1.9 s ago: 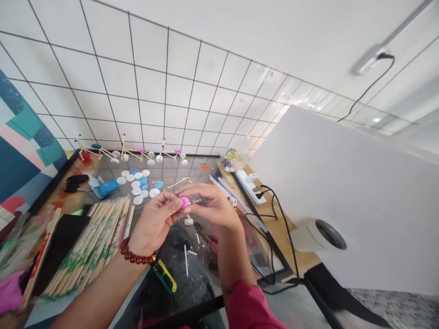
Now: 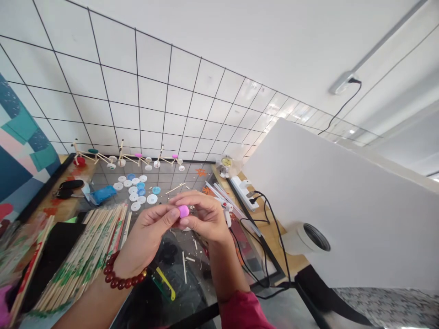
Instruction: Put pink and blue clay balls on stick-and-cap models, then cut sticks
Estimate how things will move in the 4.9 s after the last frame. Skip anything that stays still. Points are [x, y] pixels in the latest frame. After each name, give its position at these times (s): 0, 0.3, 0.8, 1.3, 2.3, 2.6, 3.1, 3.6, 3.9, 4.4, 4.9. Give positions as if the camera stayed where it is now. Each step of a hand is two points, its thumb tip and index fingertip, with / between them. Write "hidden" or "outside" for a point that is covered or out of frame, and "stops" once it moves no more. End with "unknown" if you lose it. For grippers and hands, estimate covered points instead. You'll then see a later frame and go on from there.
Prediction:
left hand: [181, 209]/[187, 214] [183, 205]/[186, 201] [183, 206]/[185, 207] [185, 211]/[185, 205] [182, 211]/[186, 212] [178, 206]/[184, 206] [181, 210]/[184, 208] [186, 207]/[185, 205] [189, 212]/[190, 209] stops
right hand: [178, 223]/[175, 207] [182, 208]/[173, 203] [182, 210]/[177, 206] [181, 211]/[174, 208] [180, 219]/[177, 210] [181, 223]/[176, 207] [182, 222]/[175, 208] [184, 206]/[177, 202] [182, 214]/[175, 207] [184, 213]/[176, 210] [186, 212]/[176, 213]

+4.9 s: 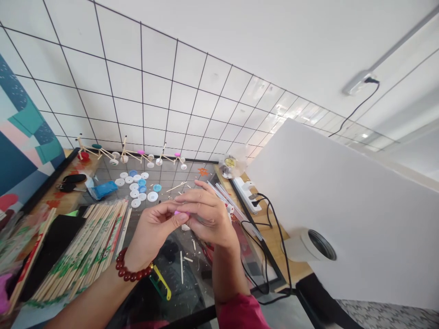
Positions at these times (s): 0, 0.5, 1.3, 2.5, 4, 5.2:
small pink clay ball: [180, 213] [181, 207] [181, 205] [182, 203] [191, 212] [184, 212]
left hand: [189, 213]/[187, 212] [173, 200]/[179, 204] [185, 207]/[183, 199] [182, 205]/[183, 200] [186, 209]/[188, 210] [186, 213]/[186, 211]
right hand: [185, 212]/[174, 211] [175, 216]/[174, 202] [184, 205]/[179, 200] [182, 207]/[177, 199] [185, 215]/[182, 210] [182, 216]/[178, 210]

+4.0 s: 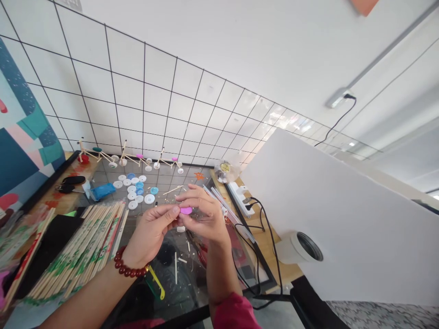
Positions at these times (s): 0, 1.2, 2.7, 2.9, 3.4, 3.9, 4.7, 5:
small pink clay ball: [186, 210] [179, 211] [163, 198] [175, 207] [181, 206] [183, 208] [177, 212] [178, 210]
left hand: [181, 207]/[183, 209] [181, 211]/[181, 210] [164, 196]/[169, 197] [178, 207]/[178, 209] [176, 205]/[178, 206] [177, 210]/[175, 202] stops
right hand: [180, 213]/[177, 208] [178, 214]/[173, 208] [156, 233]/[163, 188] [173, 214]/[170, 195] [177, 213]/[177, 201] [178, 212]/[180, 206] [173, 217]/[172, 211] [173, 219]/[172, 208]

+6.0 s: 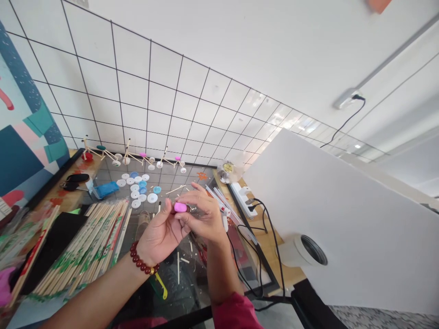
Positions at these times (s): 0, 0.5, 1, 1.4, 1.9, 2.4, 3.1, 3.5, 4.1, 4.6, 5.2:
small pink clay ball: [180, 207] [182, 209] [181, 204] [183, 207] [185, 211] [174, 242] [171, 249] [168, 250] [171, 252] [174, 243] [172, 246]
left hand: [175, 200]/[177, 202] [179, 206]/[178, 205] [176, 200]/[177, 202] [181, 207]/[179, 202] [180, 205]/[181, 205] [185, 249]/[180, 241] [177, 257]/[174, 247] [177, 260]/[174, 249] [178, 260]/[176, 251] [169, 241]/[173, 239] [169, 245]/[172, 242]
right hand: [174, 215]/[176, 206] [181, 212]/[175, 204] [176, 214]/[177, 202] [182, 209]/[175, 200] [180, 217]/[179, 207] [177, 242]/[168, 238] [171, 250]/[166, 243] [168, 251]/[164, 246] [167, 255]/[165, 251] [168, 253]/[169, 242] [168, 251]/[167, 243]

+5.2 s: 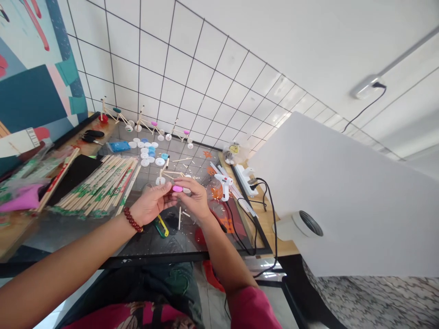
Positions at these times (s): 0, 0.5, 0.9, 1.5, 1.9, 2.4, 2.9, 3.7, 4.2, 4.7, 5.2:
left hand: [174, 184]/[176, 187] [180, 193]/[177, 192] [177, 190]/[177, 191] [175, 185]/[176, 188] [177, 188]/[177, 189] [172, 181]/[175, 187] [175, 186]/[176, 188] [179, 191]/[176, 183] [177, 188]/[176, 181] [175, 183]/[175, 183] [176, 187]/[175, 185]

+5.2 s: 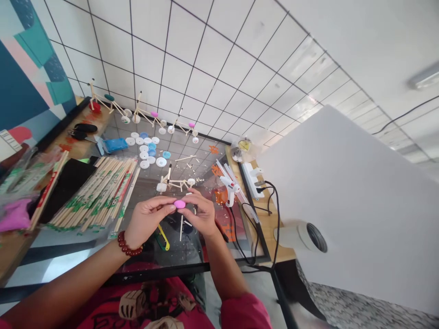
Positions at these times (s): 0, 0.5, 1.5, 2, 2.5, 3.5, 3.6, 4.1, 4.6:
right hand: [178, 209]/[180, 204] [179, 211]/[180, 206] [181, 213]/[180, 205] [179, 215]/[181, 207] [181, 213]/[182, 206] [180, 212]/[178, 206] [180, 212]/[180, 204] [179, 211]/[178, 205] [247, 225]/[270, 224]

